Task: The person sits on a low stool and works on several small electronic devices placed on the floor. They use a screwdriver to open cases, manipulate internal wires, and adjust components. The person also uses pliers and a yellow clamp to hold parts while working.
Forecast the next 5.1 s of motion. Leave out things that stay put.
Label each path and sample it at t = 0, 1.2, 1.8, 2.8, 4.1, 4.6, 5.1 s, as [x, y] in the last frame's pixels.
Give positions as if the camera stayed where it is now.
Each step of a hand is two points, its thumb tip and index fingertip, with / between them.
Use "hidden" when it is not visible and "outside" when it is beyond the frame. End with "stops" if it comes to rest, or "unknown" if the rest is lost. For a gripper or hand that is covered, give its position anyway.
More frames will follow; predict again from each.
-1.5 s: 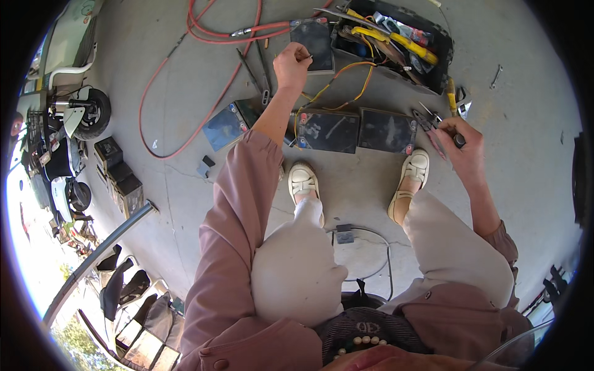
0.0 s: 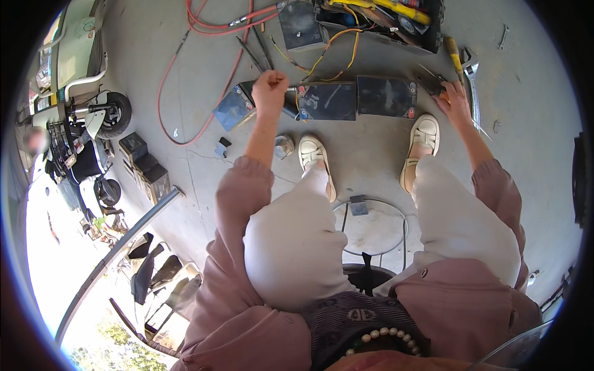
orange-handled screwdriver: [443, 95] [447, 107] stops
long yellow-handled tool with curved shaft: [390, 6] [385, 4] [385, 8] [460, 59] [478, 63] stops
yellow clamp tool with metal tip: [351, 3] [351, 3] [351, 3] [357, 1] outside [284, 23] [276, 21]
clear plastic bag of copper rods: hidden [383, 24] [383, 24] [383, 24] [388, 22] [383, 16] [421, 24]
left hand: [287, 78]/[284, 75] [297, 90]/[297, 86] [297, 85]/[294, 79] [348, 9]/[342, 3] outside [277, 40]/[282, 42] [272, 40]/[276, 39]
right hand: [439, 96]/[443, 82] [424, 24]/[416, 11] [415, 25]/[413, 13] [453, 80]/[462, 82] [419, 36]/[414, 26] [408, 29]/[410, 22] [443, 44]/[440, 45]

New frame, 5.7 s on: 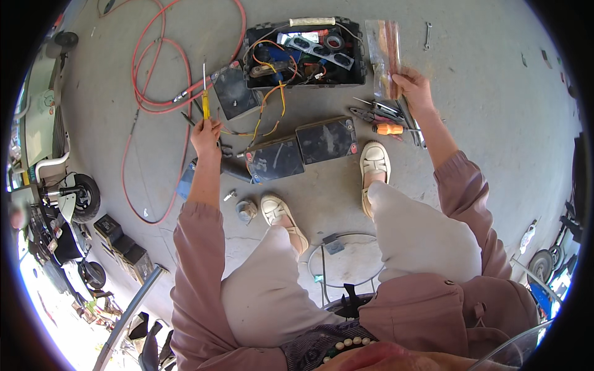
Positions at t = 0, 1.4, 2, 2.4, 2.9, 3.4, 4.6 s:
yellow clamp tool with metal tip: [205, 104] [229, 121] stops
blue-handled screwdriver: hidden [327, 111] [333, 111] [372, 113] [389, 101] [390, 97] [386, 95]
shiny metal plate with holes: [318, 52] [318, 52] [318, 52] [318, 52] [324, 61] [306, 44] [301, 42]
left hand: [208, 118]/[212, 117] [264, 90]/[268, 80] [279, 84]/[291, 80] [293, 70]/[296, 62] [310, 63]/[320, 54] [282, 45]/[284, 39] [294, 73]/[298, 63]
right hand: [393, 77]/[390, 72] [314, 94]/[311, 91] [328, 118]/[316, 107] [362, 120]/[366, 115] [382, 105]/[387, 107] [387, 101]/[388, 96] [391, 102]/[385, 81]

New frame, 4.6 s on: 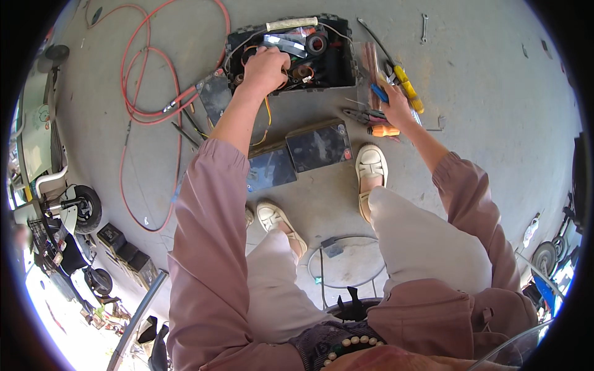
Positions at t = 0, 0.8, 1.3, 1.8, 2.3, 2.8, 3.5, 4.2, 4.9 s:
clear plastic bag of copper rods: [369, 70] [369, 70] [369, 70] [369, 70] [369, 70] [369, 70] [369, 70] [369, 70] [379, 82]
blue-handled screwdriver: [380, 93] [371, 90] [369, 96] [347, 105] stops
dark metal tool with angled nozzle: hidden [264, 66] [273, 57] [276, 30] [311, 45] [322, 55] [326, 62] stops
yellow and orange wire harness: [267, 104] [257, 102] [249, 109] [244, 107] [259, 104] [269, 104] stops
left hand: [280, 77]/[284, 66] [252, 62]/[258, 57] [254, 66]/[259, 52] [272, 44]/[267, 28] [301, 60]/[304, 42] [249, 64]/[248, 45] [231, 114]/[222, 108] [225, 136]/[225, 135] [258, 164]/[257, 160]
right hand: [385, 100]/[379, 79] [376, 100]/[372, 82] [378, 101]/[374, 82] [366, 72]/[360, 54] [322, 59]/[315, 53] [339, 60]/[335, 52] [402, 96]/[402, 85] [414, 119]/[411, 115] [379, 108]/[379, 95]

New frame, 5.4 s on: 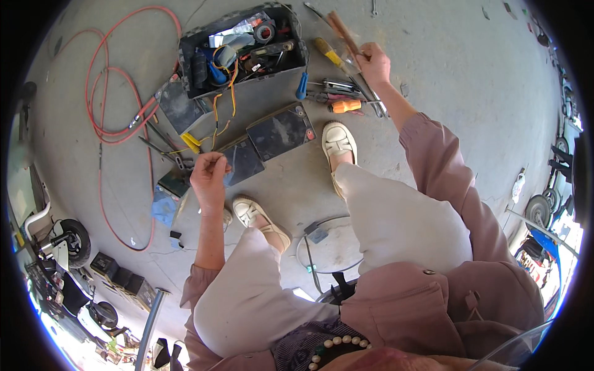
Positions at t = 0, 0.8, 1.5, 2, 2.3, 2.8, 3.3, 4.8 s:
blue-handled screwdriver: [303, 86] [326, 68] [352, 99] [353, 98] [356, 101] [359, 101] [359, 102] [327, 116]
left hand: [222, 160]/[221, 156] [212, 176]/[208, 174] [233, 155]/[229, 151] [284, 115]/[285, 108] [294, 115]/[292, 110] [297, 117]/[294, 113] [298, 115]/[296, 110] [301, 114]/[297, 105]
right hand: [356, 57]/[360, 49] [331, 82]/[330, 76] [358, 102]/[356, 95] [357, 102]/[356, 94] [358, 103]/[355, 93] [359, 104]/[357, 97] [359, 106]/[356, 97] [327, 118]/[326, 108]

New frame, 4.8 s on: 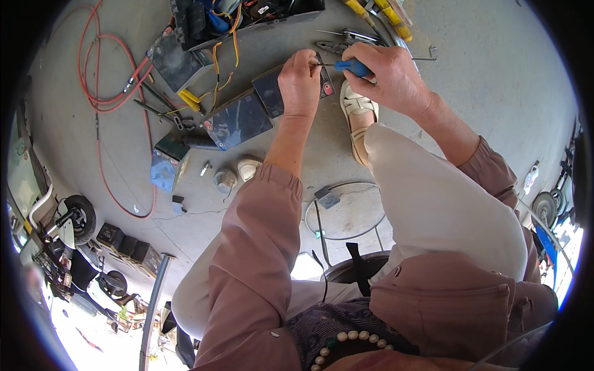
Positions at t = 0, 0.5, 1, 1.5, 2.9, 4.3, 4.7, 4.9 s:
orange-handled screwdriver: hidden hidden hidden hidden [367, 58] [414, 86] [400, 101] [398, 103]
blue-handled screwdriver: [354, 67] [350, 63] [345, 64] [347, 64] [383, 25] stops
left hand: [317, 66]/[313, 55] [318, 67]/[314, 57] [317, 66]/[314, 56] [320, 67]/[314, 56] [316, 66]/[313, 62] [329, 84]/[327, 81] [329, 88]/[324, 77] [330, 87]/[325, 75]
right hand: [351, 70]/[351, 59] [342, 67]/[347, 55] [340, 72]/[343, 54] [344, 71]/[350, 53] [375, 63]/[369, 50] [416, 81]/[420, 62] [408, 105]/[412, 86] [405, 108]/[408, 89]

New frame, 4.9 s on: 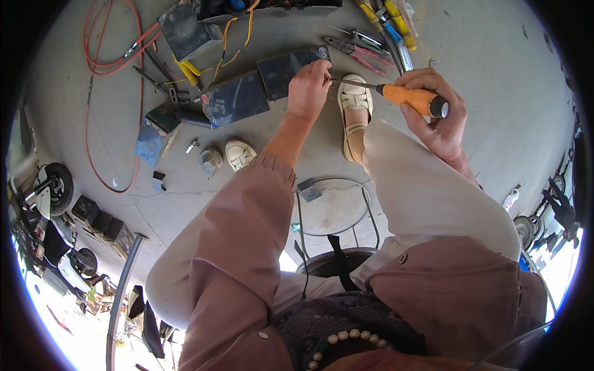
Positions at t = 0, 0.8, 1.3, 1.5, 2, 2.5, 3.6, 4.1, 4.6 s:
orange-handled screwdriver: [401, 95] [384, 95] [371, 97] [371, 96] [373, 91] [377, 87] [382, 83] [385, 83] [414, 62]
left hand: [330, 81]/[328, 68] [331, 82]/[328, 70] [331, 83]/[329, 69] [331, 84]/[329, 70] [333, 84]/[330, 78] [334, 82]/[331, 78] [332, 84]/[329, 77] [332, 85]/[330, 78] [242, 83]/[239, 77]
right hand: [404, 104]/[410, 87] [391, 106]/[392, 85] [382, 120]/[377, 99] [381, 120]/[379, 98] [376, 114]/[380, 78] [386, 97]/[384, 67] [389, 99]/[390, 66] [394, 90]/[398, 66] [430, 48]/[424, 48]

